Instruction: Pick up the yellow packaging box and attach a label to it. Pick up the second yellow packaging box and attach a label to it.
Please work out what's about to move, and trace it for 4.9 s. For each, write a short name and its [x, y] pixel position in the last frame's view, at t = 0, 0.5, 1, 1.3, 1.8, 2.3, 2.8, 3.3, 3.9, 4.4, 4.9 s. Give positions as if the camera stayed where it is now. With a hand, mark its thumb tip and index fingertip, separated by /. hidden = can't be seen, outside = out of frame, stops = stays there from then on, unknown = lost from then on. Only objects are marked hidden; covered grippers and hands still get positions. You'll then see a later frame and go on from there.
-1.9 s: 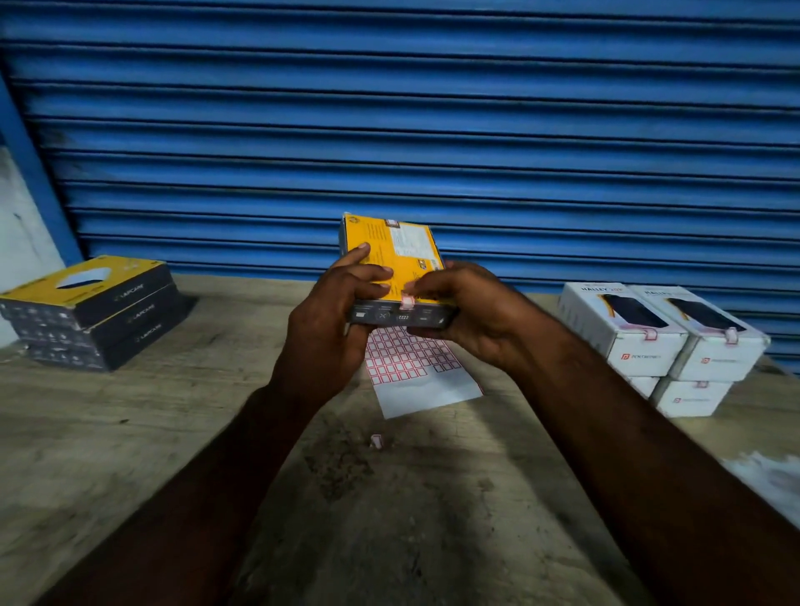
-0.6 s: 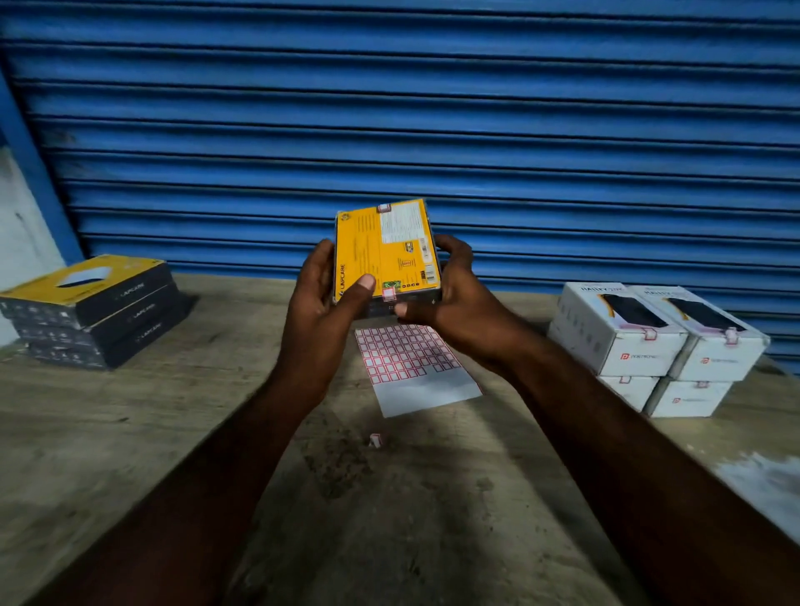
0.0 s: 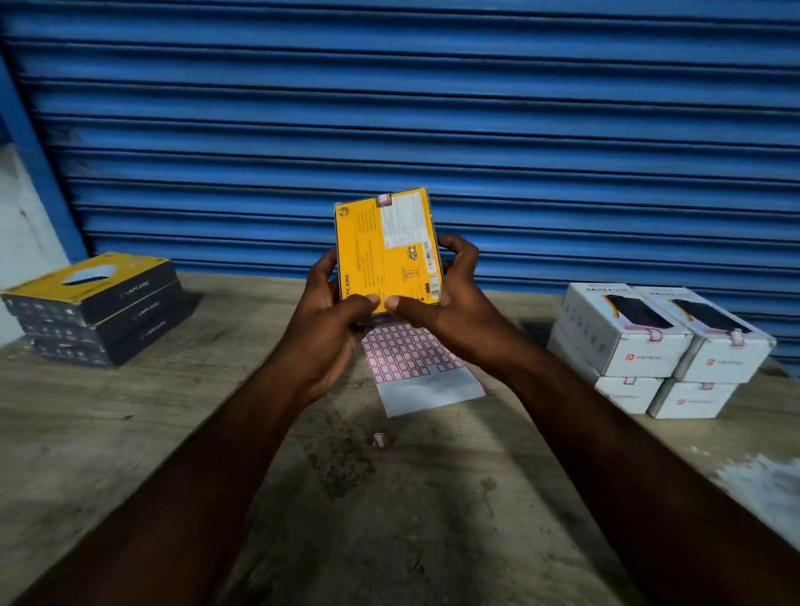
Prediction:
yellow packaging box: [388, 254] [391, 262] [394, 269] [400, 271] [431, 281] [470, 317] [451, 325] [436, 330] [493, 352] [509, 360] [534, 363]
sheet of red-bordered labels: [421, 369] [421, 369] [421, 369] [421, 369] [421, 369] [382, 366] [346, 371] stops
left hand: [373, 303]/[355, 253] [378, 307]/[363, 255] [405, 306]/[378, 264] [397, 325]/[377, 259] [383, 304]/[388, 288] [398, 386]/[380, 389] [426, 321]/[441, 322] [415, 325]/[421, 318] [484, 352]/[475, 349] [517, 412]/[490, 352] [437, 379]/[445, 358]
right hand: [391, 307]/[431, 241] [406, 287]/[434, 251] [405, 327]/[432, 255] [405, 299]/[437, 259] [446, 279]/[476, 263] [488, 312]/[518, 300] [467, 305]/[479, 285] [452, 338]/[483, 312] [526, 400]/[511, 351] [574, 403]/[540, 359] [496, 413]/[472, 370]

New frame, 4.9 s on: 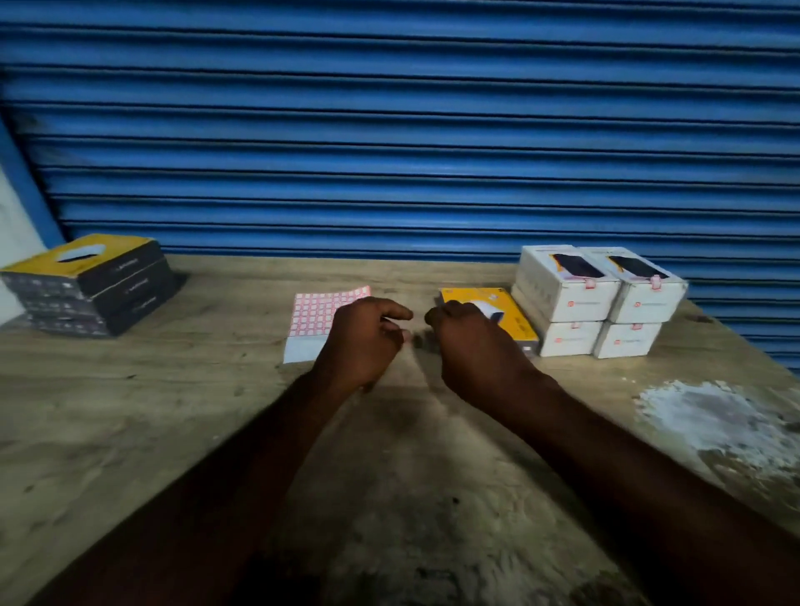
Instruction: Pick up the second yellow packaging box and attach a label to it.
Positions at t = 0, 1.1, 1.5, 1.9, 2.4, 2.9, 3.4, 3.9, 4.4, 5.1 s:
yellow packaging box: [82, 261] [18, 251] [36, 256] [171, 255] [327, 273] [319, 270] [316, 276] stops
left hand: [404, 331]/[411, 313] [14, 283]/[3, 276] [59, 283]/[33, 252] [192, 267]/[159, 227] [316, 253]/[294, 229] [316, 259]/[292, 231] [310, 258]/[288, 228] [299, 254]/[287, 230] [305, 256]/[288, 228] [308, 256]/[293, 225]
right hand: [453, 355]/[433, 321] [77, 315]/[73, 258] [138, 289]/[124, 252] [230, 279]/[236, 246] [345, 259]/[348, 227] [345, 264]/[337, 234] [329, 264]/[332, 237] [323, 249]/[327, 244] [327, 259]/[334, 249] [326, 267]/[317, 246]

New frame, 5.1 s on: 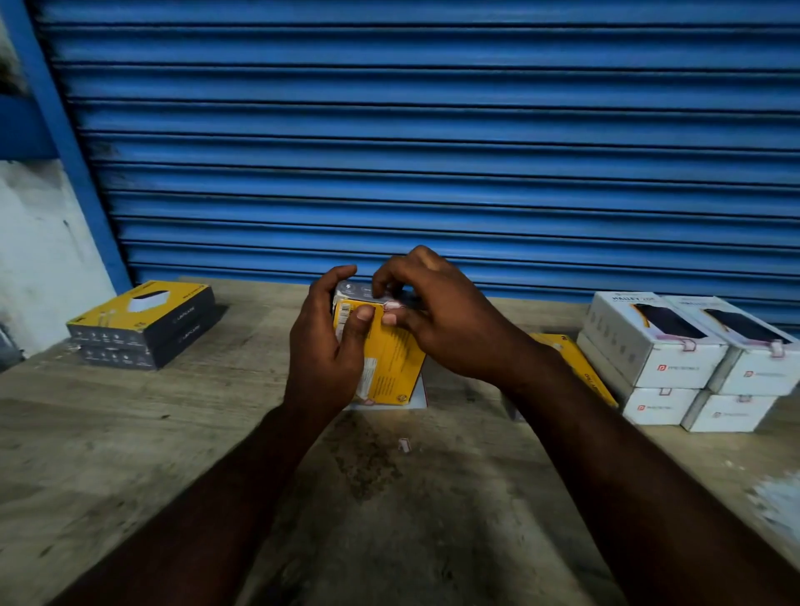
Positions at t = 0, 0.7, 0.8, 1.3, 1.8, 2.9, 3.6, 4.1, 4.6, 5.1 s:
small red-bordered label: [391, 304] [389, 305] [389, 305] [395, 306] [395, 308] [387, 279] [386, 291] stops
right hand: [382, 314]/[375, 291] [384, 297]/[385, 294] [383, 296]/[386, 296] [392, 282]/[386, 293] [396, 298]/[388, 300] [392, 278]/[382, 268] [394, 279]/[375, 280] [400, 274]/[378, 281] [399, 274]/[379, 276] [382, 288]/[381, 279]

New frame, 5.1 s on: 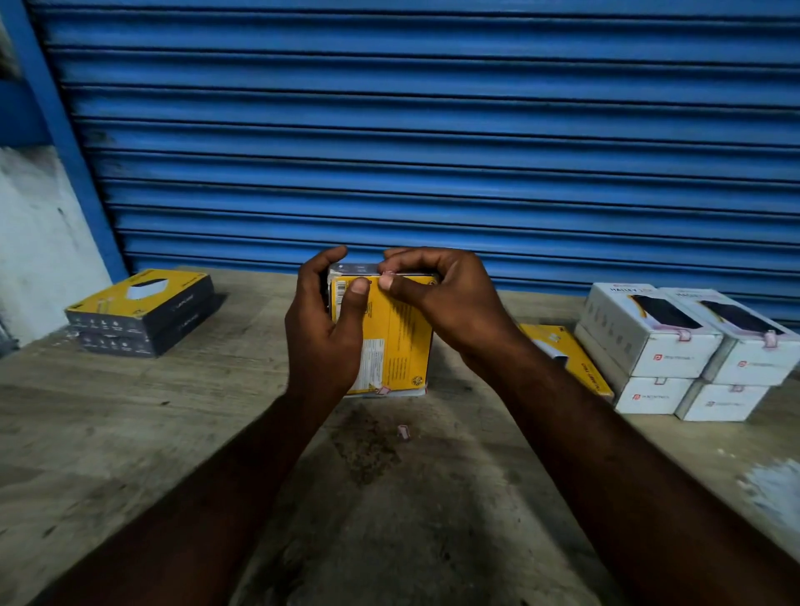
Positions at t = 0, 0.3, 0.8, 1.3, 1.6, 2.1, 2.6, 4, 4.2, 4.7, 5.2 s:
yellow packaging box: [381, 330] [382, 330] [382, 331] [390, 326] [382, 327] [399, 300] [397, 298] [398, 324] [394, 322] [391, 309] [410, 307]
small red-bordered label: [386, 276] [388, 273] [383, 270] [388, 268] [381, 269] [413, 282] [398, 273] [400, 280] [397, 279] [389, 280] [413, 249]
small red-bordered label: [381, 390] [380, 391] [386, 396] [398, 391] [388, 390] hidden hidden [388, 385] [385, 383] [399, 371] [410, 361]
left hand: [356, 280]/[339, 250] [355, 277]/[340, 248] [353, 272]/[341, 245] [358, 286]/[348, 241] [365, 273]/[337, 236] [383, 287]/[372, 245] [377, 284]/[360, 242] [397, 281]/[362, 234] [367, 289]/[363, 233] [366, 279]/[366, 241] [387, 299]/[372, 266]
right hand: [382, 276]/[381, 267] [384, 274]/[389, 250] [387, 277]/[392, 254] [387, 268]/[399, 251] [381, 270]/[392, 251] [408, 269]/[415, 262] [393, 269]/[417, 247] [414, 235]/[409, 253] [385, 283]/[408, 243] [402, 312]/[414, 253] [431, 263]/[458, 244]

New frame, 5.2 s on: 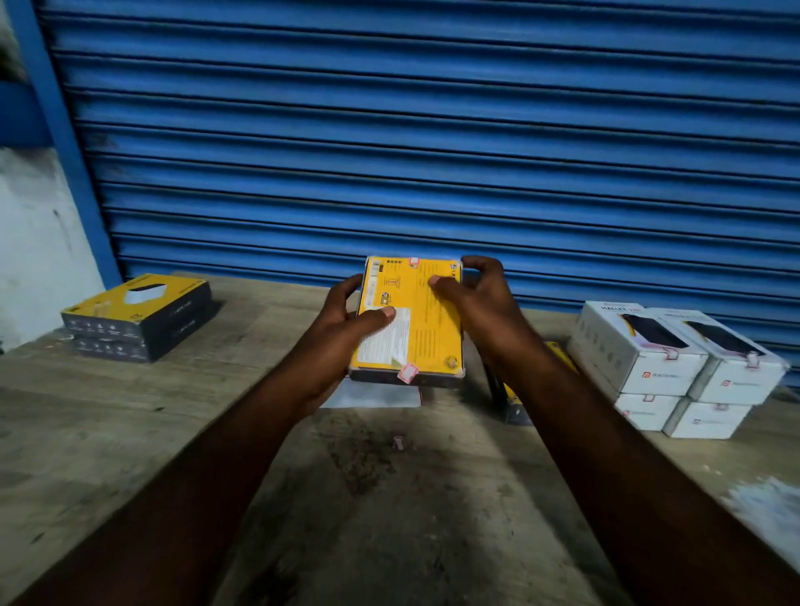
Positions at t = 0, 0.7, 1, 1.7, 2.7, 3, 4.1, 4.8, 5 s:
yellow packaging box: [409, 319] [375, 303] [375, 302] [375, 308] [380, 314] [380, 313] [371, 312] [378, 314] [378, 316]
small red-bordered label: [408, 372] [374, 305] [379, 309] [382, 302] [388, 293] [386, 303] [381, 322] [383, 326] [384, 329]
left hand: [387, 311]/[373, 278] [356, 292]/[378, 294] [357, 293]/[370, 290] [359, 299]/[372, 300] [362, 305]/[372, 298] [360, 304]/[369, 296] [356, 303]/[363, 302] [360, 308]/[371, 303] [361, 310]/[372, 306]
right hand: [430, 277]/[456, 260] [377, 329]/[382, 286] [373, 326]/[380, 290] [387, 302]/[387, 300] [390, 302]/[391, 272] [389, 301]/[384, 292] [377, 323]/[378, 311] [380, 324]/[383, 307] [388, 312]/[386, 308]

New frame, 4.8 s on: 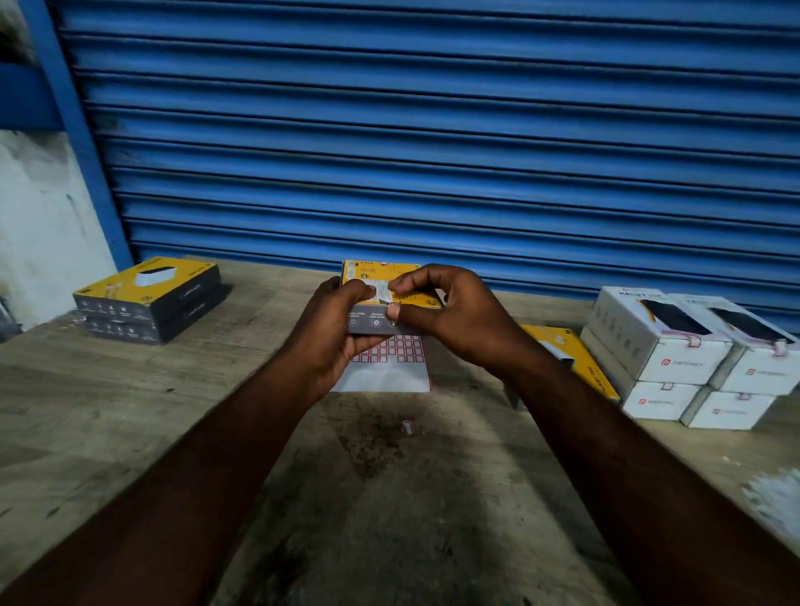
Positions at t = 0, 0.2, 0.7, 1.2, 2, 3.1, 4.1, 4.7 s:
yellow packaging box: [388, 297] [388, 299] [398, 271] [397, 279] [405, 321] [424, 305] [430, 295] [447, 291]
small red-bordered label: hidden hidden [400, 214] [401, 226] hidden hidden [432, 244] hidden
small red-bordered label: [392, 310] [394, 313] [396, 318] [394, 320] [409, 320] [430, 324] [430, 339] hidden
left hand: [370, 291]/[381, 286] [371, 293]/[382, 289] [372, 289]/[355, 236] [369, 291]/[365, 245] [384, 307]/[397, 305] [411, 316]/[406, 278] [434, 335]/[412, 274] [432, 320]/[433, 282]
right hand: [390, 307]/[393, 291] [398, 296]/[396, 291] [395, 325]/[439, 261] [381, 309]/[396, 272] [426, 330]/[414, 302] [436, 325]/[437, 302] [458, 314]/[462, 283] [457, 299]/[460, 298]

